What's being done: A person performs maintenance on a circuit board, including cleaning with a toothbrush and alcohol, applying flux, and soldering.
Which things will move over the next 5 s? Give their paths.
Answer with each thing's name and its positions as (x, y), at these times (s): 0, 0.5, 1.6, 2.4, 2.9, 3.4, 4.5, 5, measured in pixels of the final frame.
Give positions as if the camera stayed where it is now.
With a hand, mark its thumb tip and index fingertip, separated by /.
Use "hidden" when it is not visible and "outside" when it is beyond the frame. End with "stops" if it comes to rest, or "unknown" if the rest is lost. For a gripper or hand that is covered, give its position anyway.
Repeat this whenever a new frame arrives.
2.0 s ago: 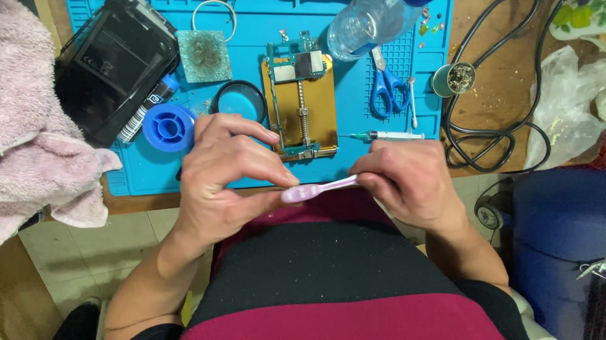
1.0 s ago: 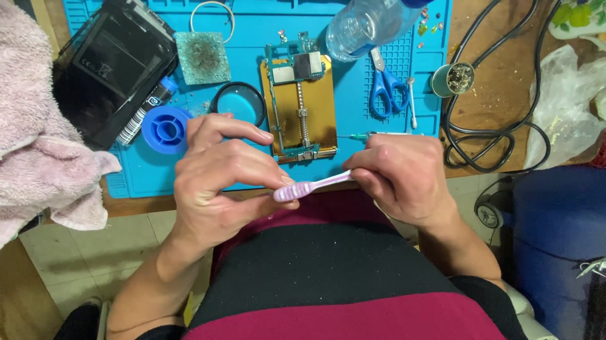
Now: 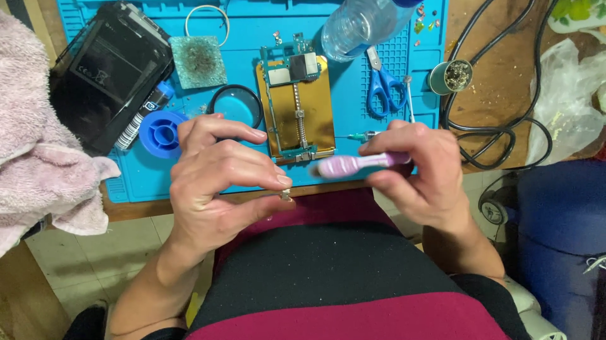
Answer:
purple and white toothbrush: (375, 161) (321, 228) (320, 153) (348, 182) (328, 187) (335, 181) (318, 185) (316, 184)
tiny metal connector: (286, 195) (294, 203) (301, 199) hidden hidden hidden hidden hidden
left hand: (287, 195)/(282, 184) (298, 208)/(291, 194) (303, 205)/(295, 187) (288, 204)/(281, 187) (295, 199)/(285, 190) (275, 201)/(268, 186) (289, 199)/(279, 190) (286, 199)/(270, 189)
right hand: (373, 181)/(369, 148) (303, 210)/(296, 194) (307, 193)/(310, 189) (356, 183)/(354, 174) (338, 192)/(333, 172) (343, 189)/(342, 168) (327, 190)/(325, 167) (326, 188)/(325, 166)

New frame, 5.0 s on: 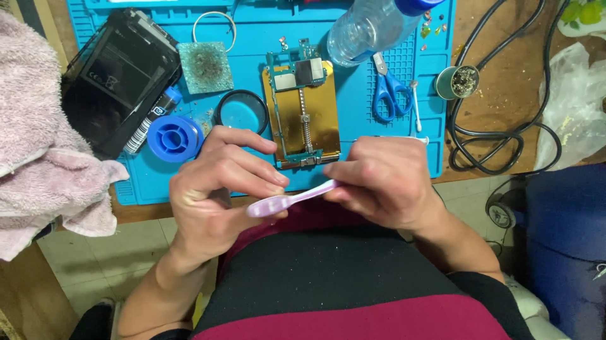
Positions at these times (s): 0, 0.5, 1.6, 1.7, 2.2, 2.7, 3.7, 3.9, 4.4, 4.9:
purple and white toothbrush: (320, 190) (329, 184) (322, 192) (322, 188) (317, 194) (323, 184) (351, 169) (377, 151) (322, 176) (317, 172)
tiny metal connector: hidden hidden hidden hidden (263, 205) (246, 204) (273, 208) (278, 213) (296, 212) (300, 218)
left hand: (290, 205)/(274, 195) (268, 205)/(257, 192) (285, 209)/(275, 198) (276, 214)/(267, 200) (269, 215)/(263, 201) (253, 215)/(244, 196) (288, 215)/(269, 200) (292, 224)/(273, 203) (296, 217)/(282, 205) (304, 228)/(292, 213)
right hand: (330, 195)/(329, 172) (337, 191)/(336, 169) (330, 197)/(327, 173) (330, 195)/(328, 168) (325, 201)/(322, 174) (330, 190)/(331, 166) (363, 177)/(349, 155) (366, 176)/(361, 151) (309, 218)/(304, 202) (308, 211)/(309, 209)

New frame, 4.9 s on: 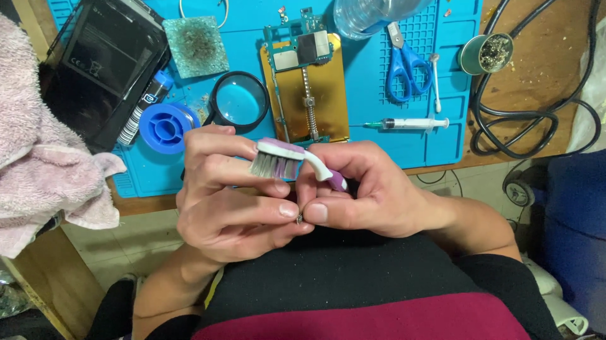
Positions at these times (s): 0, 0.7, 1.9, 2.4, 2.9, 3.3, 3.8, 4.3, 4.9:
purple and white toothbrush: (318, 167) (333, 172) (329, 189) (344, 191) (353, 186) (343, 171) (348, 161) (343, 181) (401, 147)
tiny metal connector: (299, 219) (303, 229) hidden hidden (314, 212) (316, 204) hidden hidden hidden
left hand: (304, 230)/(291, 213) (290, 216)/(285, 228) (286, 254)/(295, 243) (308, 243)/(297, 215) (309, 226)/(300, 212) (302, 220)/(309, 209) (317, 219)/(320, 204) (322, 198)/(323, 200) (258, 206)/(269, 186)
right hand: (308, 213)/(310, 208) (314, 227)/(306, 215) (314, 240)/(312, 211) (318, 238)/(328, 208) (324, 221)/(321, 204) (321, 208)/(322, 197) (321, 204)/(319, 194) (328, 197)/(321, 182) (388, 149)/(389, 142)

